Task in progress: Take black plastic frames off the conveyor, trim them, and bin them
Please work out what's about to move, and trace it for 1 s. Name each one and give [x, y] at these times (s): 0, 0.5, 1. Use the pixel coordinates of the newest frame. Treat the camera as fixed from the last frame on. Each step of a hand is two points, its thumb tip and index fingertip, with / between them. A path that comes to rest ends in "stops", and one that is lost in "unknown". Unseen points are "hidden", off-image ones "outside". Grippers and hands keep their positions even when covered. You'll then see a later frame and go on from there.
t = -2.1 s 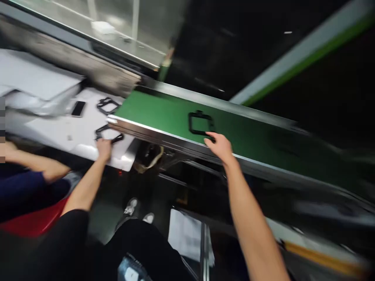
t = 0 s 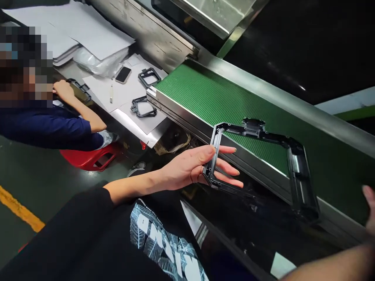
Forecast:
black plastic frame: [261, 168] [224, 127] [211, 131]
black plastic frame: hidden [280, 190] [269, 193]
left hand: [215, 147]/[236, 152] [208, 108]/[222, 133] [203, 115]/[206, 137]

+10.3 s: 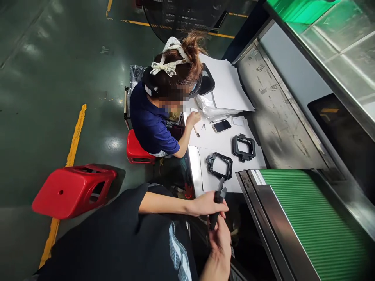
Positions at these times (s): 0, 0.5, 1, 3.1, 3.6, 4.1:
black plastic frame: [217, 205] [214, 207] [214, 193] hidden hidden hidden
black plastic frame: [215, 206] [211, 203] [214, 190] hidden hidden hidden
right hand: [215, 212]/[216, 205] [213, 212]/[215, 211] [220, 205]/[220, 204] [219, 207]/[221, 204] outside outside

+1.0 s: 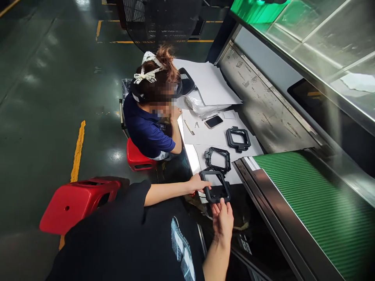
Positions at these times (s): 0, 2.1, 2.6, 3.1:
right hand: [221, 198]/[223, 197] [221, 200]/[224, 197] outside outside

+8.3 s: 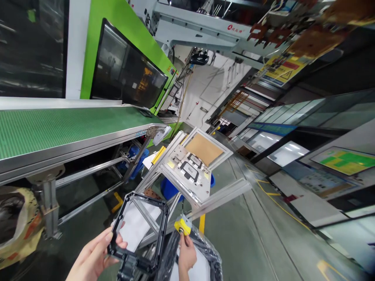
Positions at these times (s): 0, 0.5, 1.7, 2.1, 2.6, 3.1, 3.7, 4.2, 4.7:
black plastic frame: [139, 233] [137, 238] [114, 222] [108, 231] [98, 229] [104, 224] [103, 232] [95, 235] [102, 233]
left hand: [115, 231]/[121, 226] [113, 234]/[120, 229] [121, 241]/[123, 241] [114, 253]/[112, 257] [112, 252]/[111, 251] [109, 252]/[111, 253] [109, 260]/[99, 274] [105, 256]/[105, 259] [60, 249]/[56, 258]
right hand: [183, 234]/[183, 236] [186, 230]/[180, 223] [120, 242]/[129, 216] [116, 245]/[115, 228] unknown

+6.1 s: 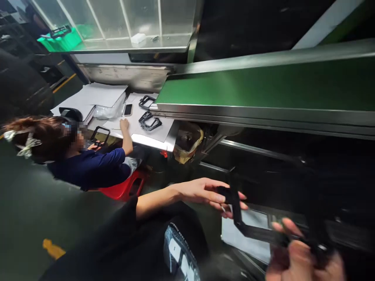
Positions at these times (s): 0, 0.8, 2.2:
black plastic frame: [275, 211] [269, 50] [230, 90]
left hand: [225, 202]/[245, 201] [269, 83]/[257, 67] [226, 101]/[225, 94]
right hand: [287, 233]/[307, 225] [236, 232]/[235, 217] [325, 119]/[316, 115]

